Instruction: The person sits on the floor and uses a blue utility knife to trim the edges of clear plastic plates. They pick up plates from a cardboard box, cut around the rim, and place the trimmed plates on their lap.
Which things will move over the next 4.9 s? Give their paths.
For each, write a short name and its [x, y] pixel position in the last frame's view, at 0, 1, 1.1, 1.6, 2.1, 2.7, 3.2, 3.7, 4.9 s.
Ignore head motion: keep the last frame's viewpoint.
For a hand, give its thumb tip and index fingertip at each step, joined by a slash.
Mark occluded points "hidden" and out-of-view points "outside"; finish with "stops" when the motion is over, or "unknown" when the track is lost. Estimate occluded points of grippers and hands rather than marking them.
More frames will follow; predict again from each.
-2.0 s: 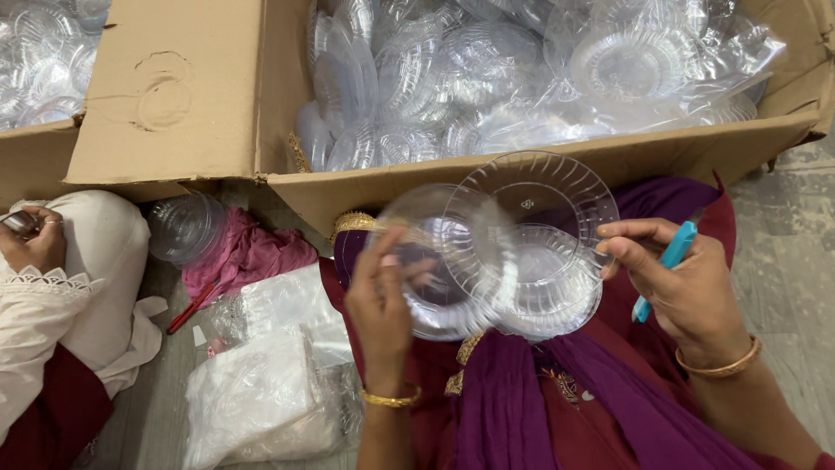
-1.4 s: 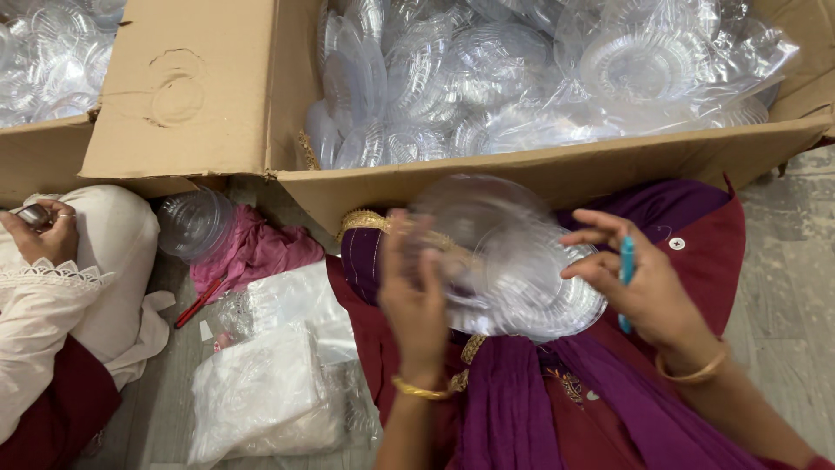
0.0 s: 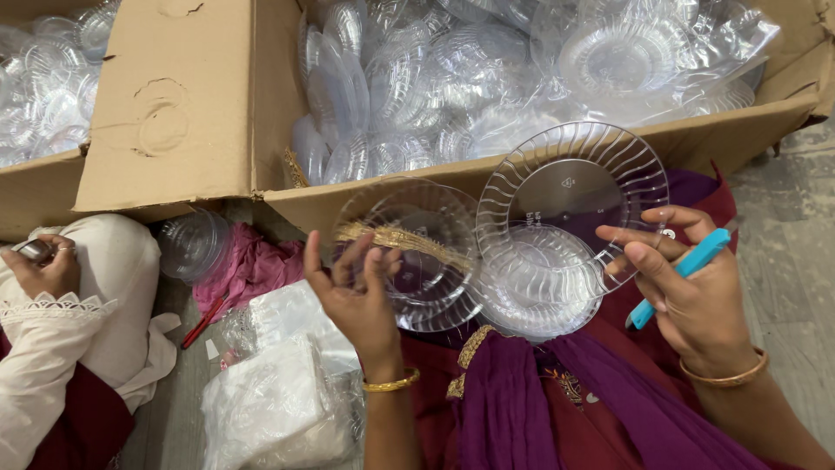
blue utility knife: [681, 272] [616, 304] [607, 295] [604, 295] [608, 308] [610, 310] [614, 325] [609, 322] [618, 335]
clear plastic plate: [411, 256] [453, 281] stops
clear ribbed plastic plate: [571, 209] [549, 386] [552, 388] [562, 396] [556, 403] [550, 402] [548, 409] [546, 407] [538, 410]
left hand: [372, 252]/[316, 233] [537, 291]/[543, 315] [549, 294]/[551, 319] [573, 300]/[568, 323] [566, 309]/[560, 335] [556, 310]/[550, 339] [552, 318]/[546, 347] [545, 315]/[544, 341] [529, 316]/[532, 337]
right hand: [638, 248]/[654, 219] [674, 393]/[614, 323] [682, 394]/[611, 311] [689, 404]/[593, 318] [685, 409]/[605, 323] [683, 417]/[611, 316] [681, 427]/[626, 332] [682, 424]/[608, 332] [669, 419]/[606, 337]

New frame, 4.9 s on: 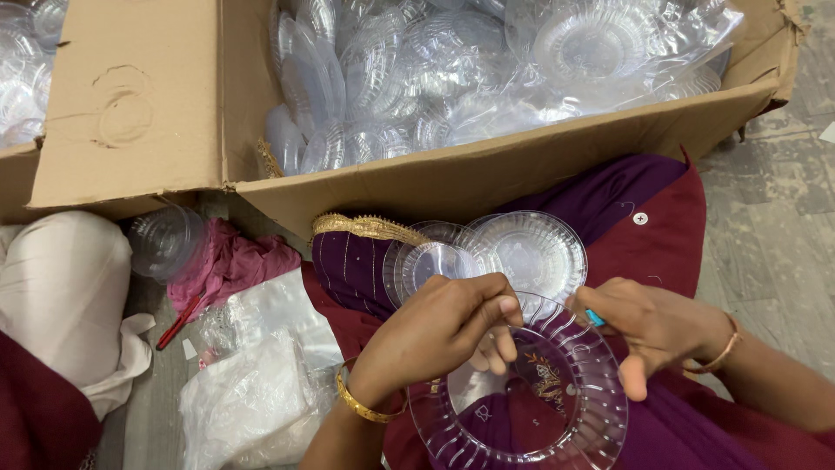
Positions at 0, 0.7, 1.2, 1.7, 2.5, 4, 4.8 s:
blue utility knife: [595, 317] [594, 343] [686, 236] [683, 242] [696, 244] [583, 235] [619, 212]
clear plastic plate: [432, 268] [432, 268] [432, 268] [391, 291] [457, 230] [527, 203] [555, 173]
clear ribbed plastic plate: [518, 392] [518, 377] [590, 236] [601, 228] [625, 199] [492, 220] [527, 178]
left hand: [507, 300]/[511, 321] [489, 298]/[491, 319] [472, 261]/[451, 224] [355, 277]/[338, 258] [424, 233]/[419, 195] [551, 243]/[540, 189] [525, 254]/[504, 190]
right hand: [643, 394]/[584, 320] [607, 370]/[585, 336] [651, 234]/[645, 219] [657, 218]/[642, 212] [660, 209]/[671, 187] [547, 216]/[535, 196] [588, 184]/[572, 164]

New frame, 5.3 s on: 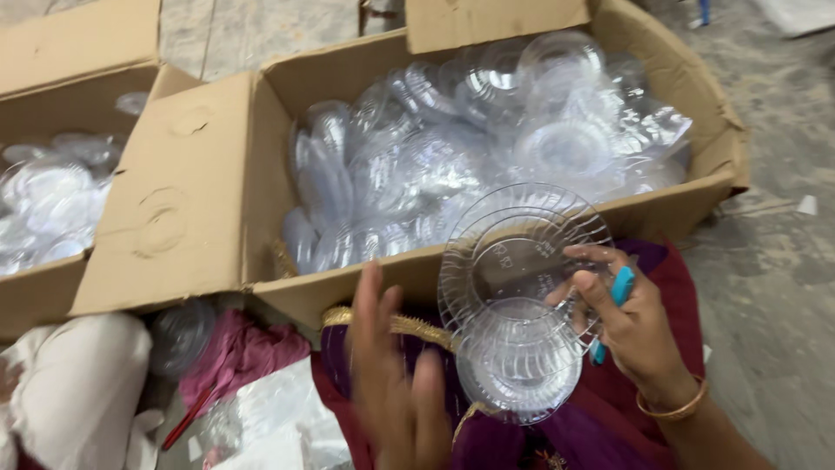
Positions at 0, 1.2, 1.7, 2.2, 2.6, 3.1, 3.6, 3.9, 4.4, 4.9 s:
blue utility knife: [613, 303] [691, 308] [665, 351] [649, 393] [622, 405] [629, 444] [629, 343] [598, 360] [615, 331] [632, 348]
clear plastic plate: [522, 281] [496, 308] [555, 321] [536, 468] outside outside [524, 355] hidden hidden hidden
clear ribbed plastic plate: [527, 266] [586, 261] [563, 317] [539, 467] outside outside [519, 353] stops
clear ribbed plastic plate: hidden hidden hidden hidden hidden hidden hidden [322, 167] [432, 212] [540, 322]
clear ribbed plastic plate: hidden hidden hidden hidden hidden hidden hidden [322, 167] [428, 215] [535, 325]
left hand: [418, 353]/[355, 298] [414, 316]/[429, 281] [468, 317]/[474, 278] [473, 389]/[504, 364] [474, 396]/[504, 373] [450, 408]/[476, 380] [399, 231]/[393, 216] [337, 179]/[332, 179] [438, 258]/[449, 236] [468, 343]/[472, 306]
right hand: [583, 273]/[567, 255] [648, 277]/[642, 264] [627, 326]/[623, 310] outside/[624, 403] outside/[602, 369] outside/[602, 432] [622, 352]/[619, 354] [584, 361]/[578, 356] [604, 287]/[575, 275] [595, 328]/[586, 297]

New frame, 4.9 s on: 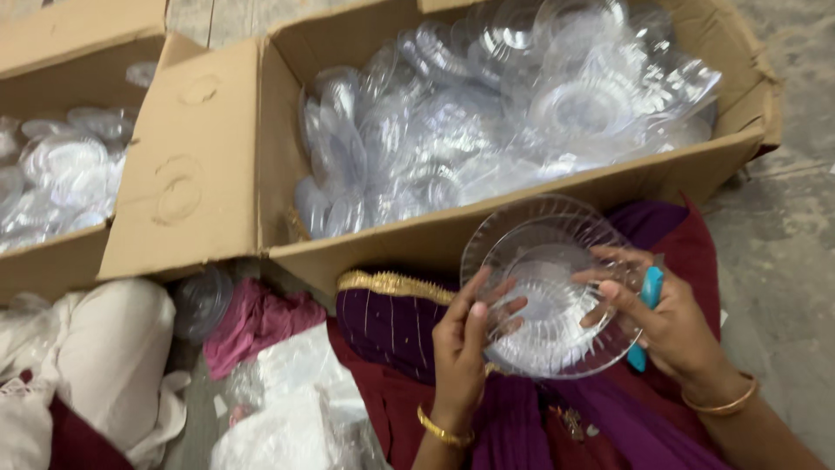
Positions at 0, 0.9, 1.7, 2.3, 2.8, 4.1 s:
blue utility knife: [646, 309] [700, 298] [649, 305] [626, 336] [624, 342] [628, 361]
clear ribbed plastic plate: [553, 285] [602, 278] [545, 411] [570, 427] [566, 431] [554, 438]
clear ribbed plastic plate: [548, 287] [466, 281] [544, 411] [567, 427] [564, 432] [553, 439]
left hand: [481, 304]/[485, 269] [401, 297]/[420, 275] [506, 319]/[522, 334] [558, 330]/[558, 348] [553, 335]/[557, 360] [536, 346]/[538, 369]
right hand: [609, 290]/[600, 260] [668, 263]/[657, 252] [639, 306]/[604, 283] [716, 457]/[588, 327] [708, 461]/[593, 351] [690, 464]/[618, 368]

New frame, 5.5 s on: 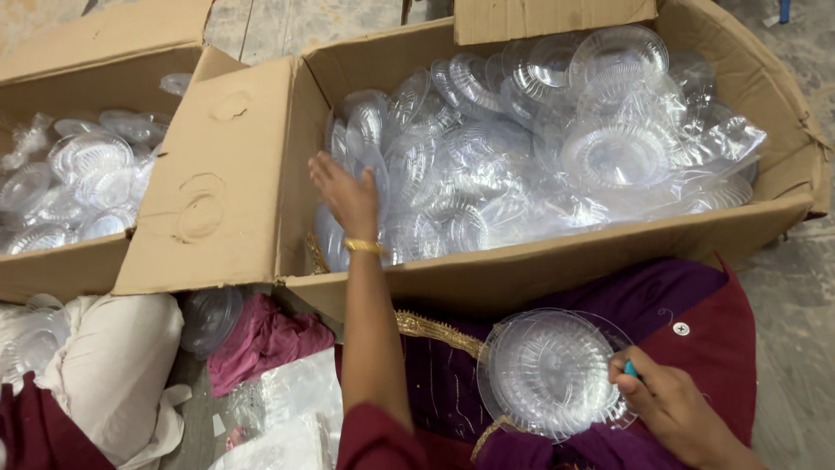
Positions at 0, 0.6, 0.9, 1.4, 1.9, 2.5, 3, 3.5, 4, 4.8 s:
blue utility knife: [631, 371] [667, 327] [682, 348] [698, 351] [641, 398] [646, 417] [623, 404] [625, 411] [630, 418] [638, 442]
large clear ribbed plastic plate: [355, 176] [585, 270] [590, 286] [602, 287] [570, 311] outside outside outside outside outside
small clear plastic plate: hidden hidden [359, 196] [409, 267] [435, 361] stops
left hand: [369, 168]/[326, 153] [474, 299]/[507, 276] [388, 226]/[363, 200] [367, 256]/[337, 218] [516, 360]/[498, 311] [553, 399]/[557, 411] [576, 403]/[563, 426] [572, 412]/[560, 435] [572, 415]/[564, 437] [556, 414]/[548, 439]
right hand: [621, 376]/[618, 379] [634, 288]/[640, 258] [645, 310]/[650, 276] [659, 312]/[665, 278] [619, 361]/[627, 336] outside/[632, 427] outside/[605, 410] outside/[615, 419] outside/[625, 424] outside/[630, 442]

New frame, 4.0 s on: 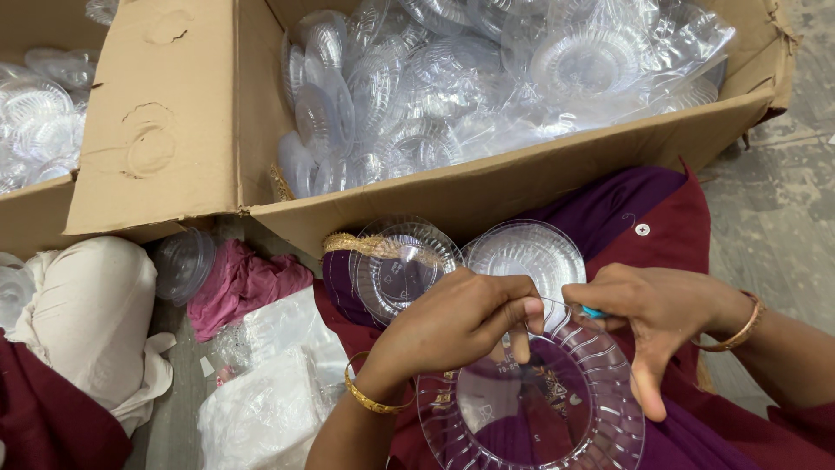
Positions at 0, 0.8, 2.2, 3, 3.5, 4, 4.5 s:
blue utility knife: [594, 312] [600, 332] [596, 330] [594, 385] [586, 399] [607, 307] [667, 276]
large clear ribbed plastic plate: [530, 396] [521, 397] [504, 387] [489, 404] [479, 391] [491, 286] [568, 252]
left hand: [536, 302]/[530, 325] [522, 303]/[516, 329] [462, 291]/[472, 313] [434, 316]/[447, 339] [417, 318]/[434, 337] [412, 245]/[431, 254] [385, 271]/[350, 249]
right hand: [666, 417]/[589, 319] [658, 442]/[593, 333] [631, 445]/[587, 334] [597, 431]/[575, 382] [592, 417]/[580, 388] [595, 308]/[576, 268] [634, 257]/[626, 240]

